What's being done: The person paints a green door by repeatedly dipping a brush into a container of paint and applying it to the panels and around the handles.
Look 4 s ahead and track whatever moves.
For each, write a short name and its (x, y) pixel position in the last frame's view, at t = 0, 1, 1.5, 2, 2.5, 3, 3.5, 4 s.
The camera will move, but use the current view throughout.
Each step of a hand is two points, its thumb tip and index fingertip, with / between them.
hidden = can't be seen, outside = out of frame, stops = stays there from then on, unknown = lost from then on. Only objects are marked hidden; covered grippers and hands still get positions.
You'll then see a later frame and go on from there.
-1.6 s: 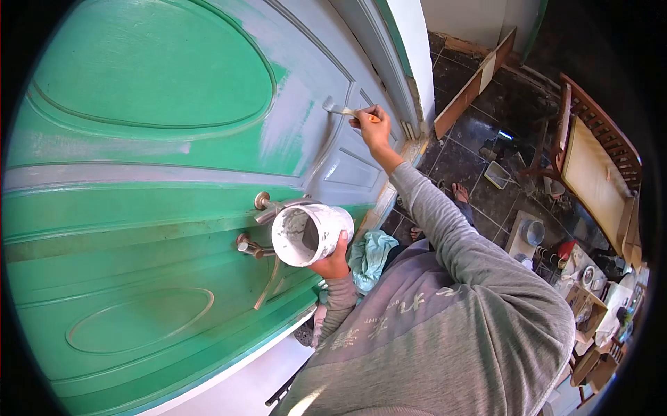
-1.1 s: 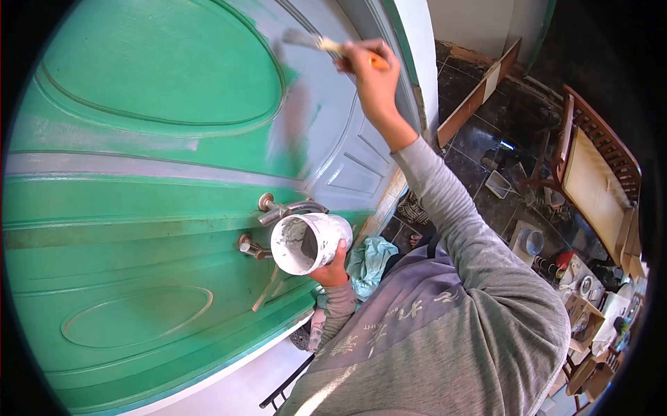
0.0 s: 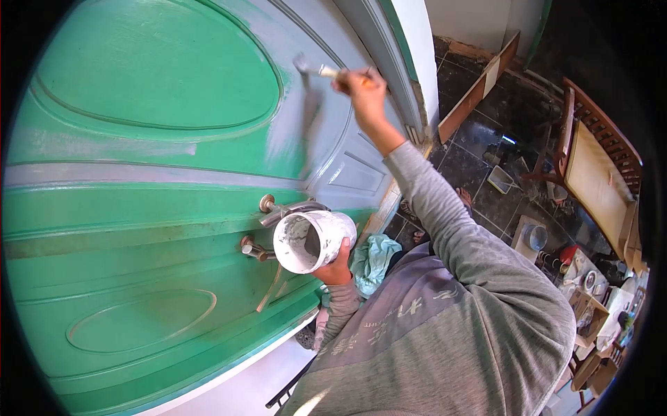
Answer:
orange-handled paintbrush: (336, 74) (342, 83) (355, 119) (361, 125) (341, 165) (335, 182) (372, 99) (346, 160)
right hand: (346, 70)/(348, 76) (348, 96)/(353, 94) (354, 129)/(361, 127) (359, 136)/(364, 134) (347, 172)/(350, 167) (335, 186)/(341, 181) (369, 103)/(376, 102) (348, 165)/(352, 161)

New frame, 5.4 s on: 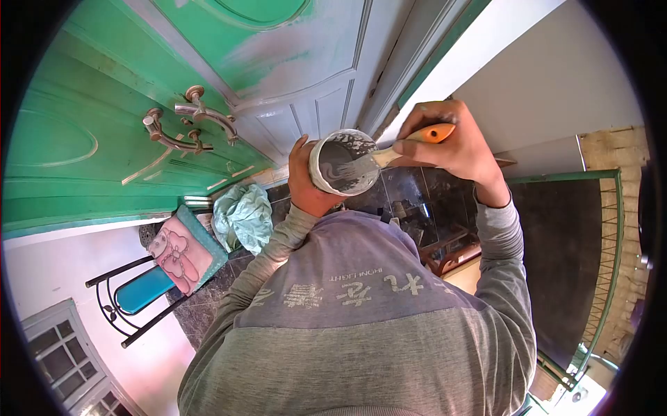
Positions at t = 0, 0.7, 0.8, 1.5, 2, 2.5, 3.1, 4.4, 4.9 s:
white paint container: (344, 163) (351, 158) (347, 156) (325, 138) (321, 145) (324, 138) (320, 135) (242, 150) (223, 159)
orange-handled paintbrush: (394, 153) (388, 153) (401, 141) (392, 141) (389, 147) (397, 138) (393, 129) (286, 76) (305, 56)
left hand: (356, 186)/(322, 144) (362, 179)/(331, 141) (356, 178)/(321, 138) (339, 157)/(295, 130) (339, 168)/(290, 138) (340, 158)/(292, 130) (339, 158)/(287, 129) (276, 166)/(229, 140) (254, 176)/(213, 150)
right hand: (403, 148)/(404, 141) (390, 156)/(391, 145) (411, 136)/(416, 131) (405, 142)/(409, 137) (398, 155)/(402, 142) (408, 138)/(409, 133) (405, 131)/(405, 131) (293, 86)/(293, 76) (303, 76)/(304, 68)

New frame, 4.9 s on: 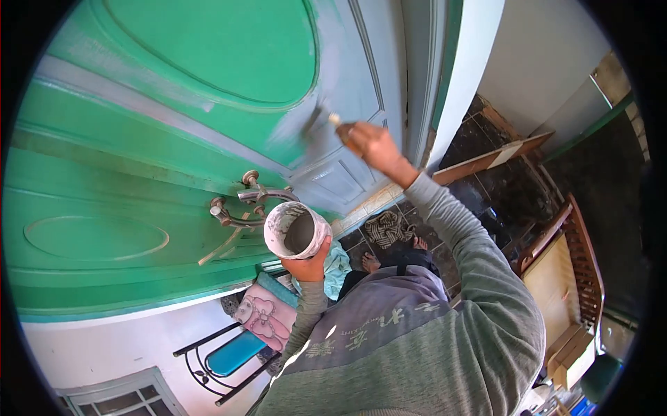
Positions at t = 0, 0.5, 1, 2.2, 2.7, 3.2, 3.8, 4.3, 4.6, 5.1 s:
white paint container: (297, 231) (287, 237) (281, 241) (281, 242) (275, 244) (276, 241) (280, 236) (297, 220) (351, 205) (400, 201)
orange-handled paintbrush: (337, 122) (358, 77) (364, 76) (347, 123) (334, 155) (338, 82) (353, 81) (361, 98) (401, 174) (418, 207)
left hand: (329, 239)/(285, 225) (318, 246)/(272, 228) (310, 248)/(264, 230) (311, 251)/(269, 230) (304, 251)/(261, 232) (305, 247)/(262, 230) (311, 243)/(266, 224) (329, 233)/(287, 209) (367, 224)/(329, 192) (418, 217)/(379, 181)
right hand: (342, 140)/(341, 132) (359, 95)/(360, 87) (363, 82)/(362, 72) (354, 130)/(351, 124) (341, 161)/(340, 155) (347, 101)/(343, 96) (358, 99)/(357, 92) (366, 106)/(367, 98) (413, 174)/(405, 165) (423, 205)/(427, 200)

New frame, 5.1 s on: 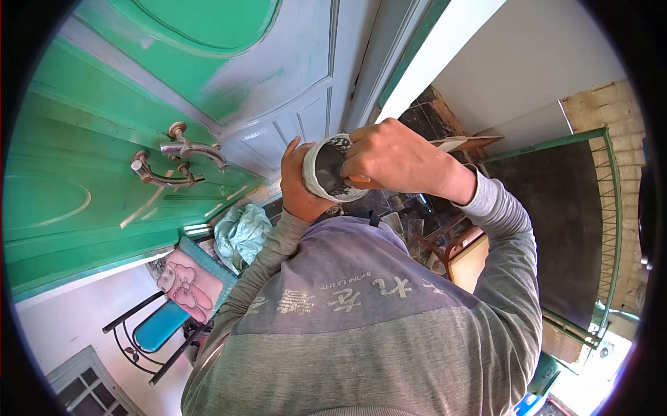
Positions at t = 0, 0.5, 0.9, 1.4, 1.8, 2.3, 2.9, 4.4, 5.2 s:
white paint container: (333, 170) (348, 163) (347, 161) (359, 163) (352, 166) (332, 161) (273, 175) (315, 172) (335, 172)
orange-handled paintbrush: (354, 177) (373, 168) (412, 155) (427, 158) (425, 163) (409, 162) (330, 85) (345, 161) (361, 178)
left hand: (350, 189)/(314, 144) (362, 182)/(331, 142) (359, 184)/(324, 147) (369, 185)/(332, 148) (365, 189)/(329, 159) (353, 181)/(309, 154) (304, 192)/(267, 165) (327, 190)/(290, 153) (347, 190)/(313, 155)
right hand: (360, 176)/(365, 170) (374, 172)/(371, 164) (422, 146)/(420, 146) (443, 155)/(436, 157) (436, 157)/(432, 158) (426, 158)/(417, 160) (331, 90)/(332, 86) (349, 164)/(345, 153) (364, 180)/(362, 172)

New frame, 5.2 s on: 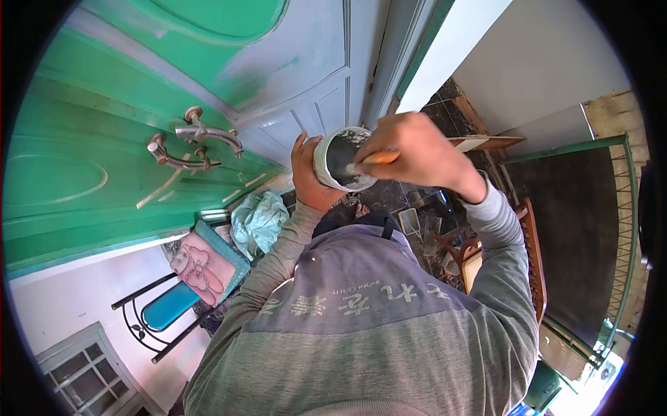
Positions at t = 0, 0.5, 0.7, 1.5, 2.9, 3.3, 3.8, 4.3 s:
white paint container: (345, 159) (345, 148) (342, 145) (328, 146) (303, 139) (275, 151) (237, 171) (226, 171)
orange-handled paintbrush: (367, 163) (414, 146) (411, 146) (398, 150) (392, 116) (340, 51) (370, 30) (305, 76)
left hand: (357, 178)/(323, 140) (357, 168)/(310, 135) (355, 165)/(312, 135) (350, 165)/(303, 138) (328, 155)/(281, 132) (306, 171)/(266, 142) (263, 187)/(230, 159) (251, 189)/(224, 159)
right hand: (370, 166)/(367, 157) (423, 143)/(421, 140) (419, 147)/(418, 143) (407, 152)/(405, 147) (406, 113)/(398, 113) (340, 66)/(342, 59) (363, 40)/(368, 36) (302, 84)/(303, 78)

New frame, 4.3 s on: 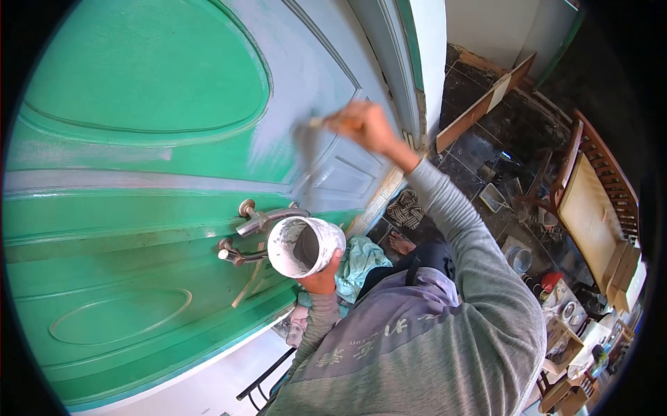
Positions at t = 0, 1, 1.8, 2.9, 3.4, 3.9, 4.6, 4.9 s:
orange-handled paintbrush: (328, 122) (331, 138) (346, 135) (351, 128) (346, 146) (348, 133) (345, 154) (375, 87)
right hand: (330, 130)/(327, 124) (337, 152)/(333, 145) (355, 144)/(351, 136) (355, 135)/(353, 129) (348, 153)/(347, 147) (351, 147)/(351, 142) (347, 157)/(346, 152) (374, 94)/(375, 87)

